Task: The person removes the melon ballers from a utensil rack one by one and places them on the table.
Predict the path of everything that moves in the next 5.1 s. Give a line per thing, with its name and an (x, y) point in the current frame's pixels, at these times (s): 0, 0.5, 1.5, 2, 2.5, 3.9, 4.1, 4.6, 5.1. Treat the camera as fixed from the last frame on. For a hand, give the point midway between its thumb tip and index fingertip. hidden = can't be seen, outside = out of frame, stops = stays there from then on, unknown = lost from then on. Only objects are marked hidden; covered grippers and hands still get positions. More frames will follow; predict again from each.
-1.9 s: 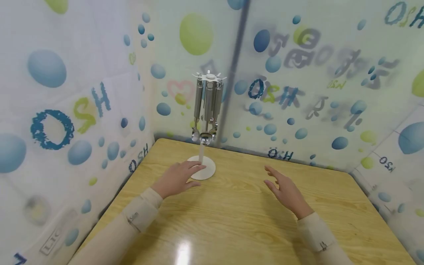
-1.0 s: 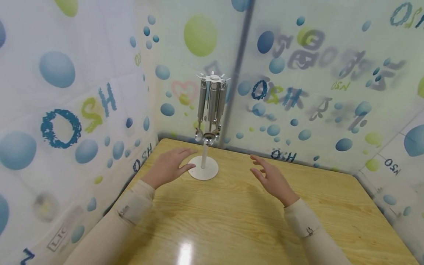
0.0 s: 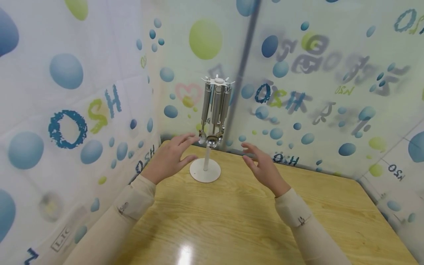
left hand: (195, 148) (195, 139) (196, 107) (196, 86) (201, 78) (204, 81) stops
right hand: (239, 151) (237, 143) (229, 135) (227, 133) (229, 134) (225, 109) (223, 105) (221, 101) (222, 101)

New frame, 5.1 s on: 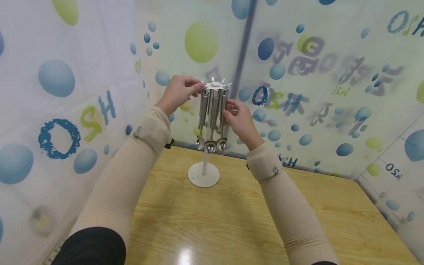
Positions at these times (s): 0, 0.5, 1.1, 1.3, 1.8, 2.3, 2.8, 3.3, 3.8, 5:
large steel scoop: (223, 121) (225, 120) (231, 121) (233, 126) (237, 137) (237, 152) (236, 168) (232, 179) (227, 186) (228, 186)
right hand: (220, 105) (223, 101) (230, 101) (235, 102) (239, 115) (237, 132) (235, 149) (230, 164) (226, 175) (229, 129)

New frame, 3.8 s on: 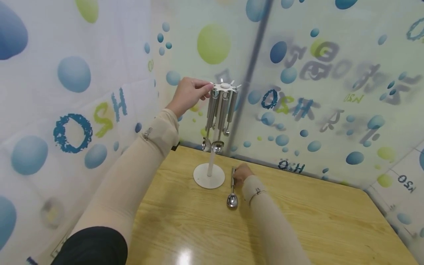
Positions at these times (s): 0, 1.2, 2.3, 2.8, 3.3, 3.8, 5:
large steel scoop: (233, 188) (236, 198) stops
large steel scoop: (221, 122) (221, 122) (223, 124) (237, 137) (249, 162) (249, 183) (248, 194)
right hand: (231, 177) (237, 131) (224, 106) (237, 119) (246, 146) (247, 167) (241, 143)

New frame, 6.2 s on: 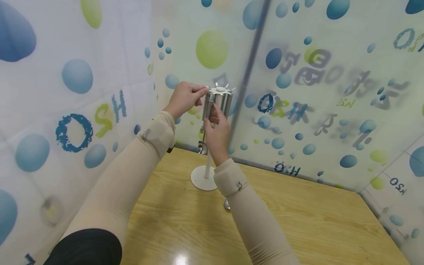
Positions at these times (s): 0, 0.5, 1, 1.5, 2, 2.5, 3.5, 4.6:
large steel scoop: (206, 124) (207, 124) (227, 127) (249, 135) (259, 153) (261, 172) (253, 191) (256, 192)
right hand: (206, 110) (206, 108) (227, 111) (248, 117) (256, 137) (257, 157) (250, 183) (252, 185)

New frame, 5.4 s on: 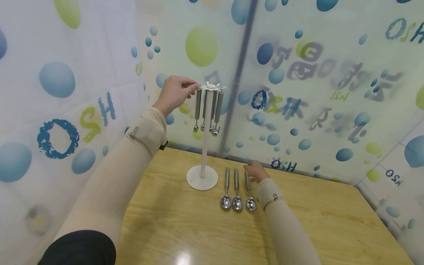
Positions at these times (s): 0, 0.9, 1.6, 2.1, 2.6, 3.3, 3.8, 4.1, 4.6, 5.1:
small steel melon baller: (217, 113) (217, 113) (219, 114) (216, 119) (215, 120) (217, 119) (222, 119) (229, 121) (244, 133) (260, 151)
right hand: (243, 166) (221, 112) (218, 105) (214, 110) (212, 108) (215, 105) (221, 104) (227, 107) (241, 119) (257, 137)

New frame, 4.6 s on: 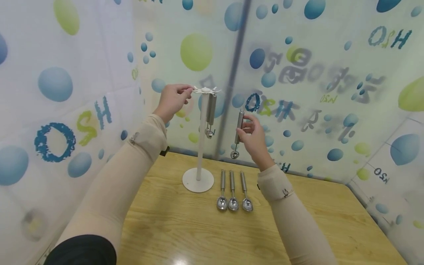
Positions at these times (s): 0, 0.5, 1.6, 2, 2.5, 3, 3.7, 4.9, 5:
small steel melon baller: (239, 135) (254, 152) (260, 187) (258, 190) (257, 192) (257, 192) (256, 195) hidden hidden
right hand: (236, 121) (252, 139) (256, 175) (255, 180) (253, 184) (253, 185) (241, 159) (212, 108) (212, 107)

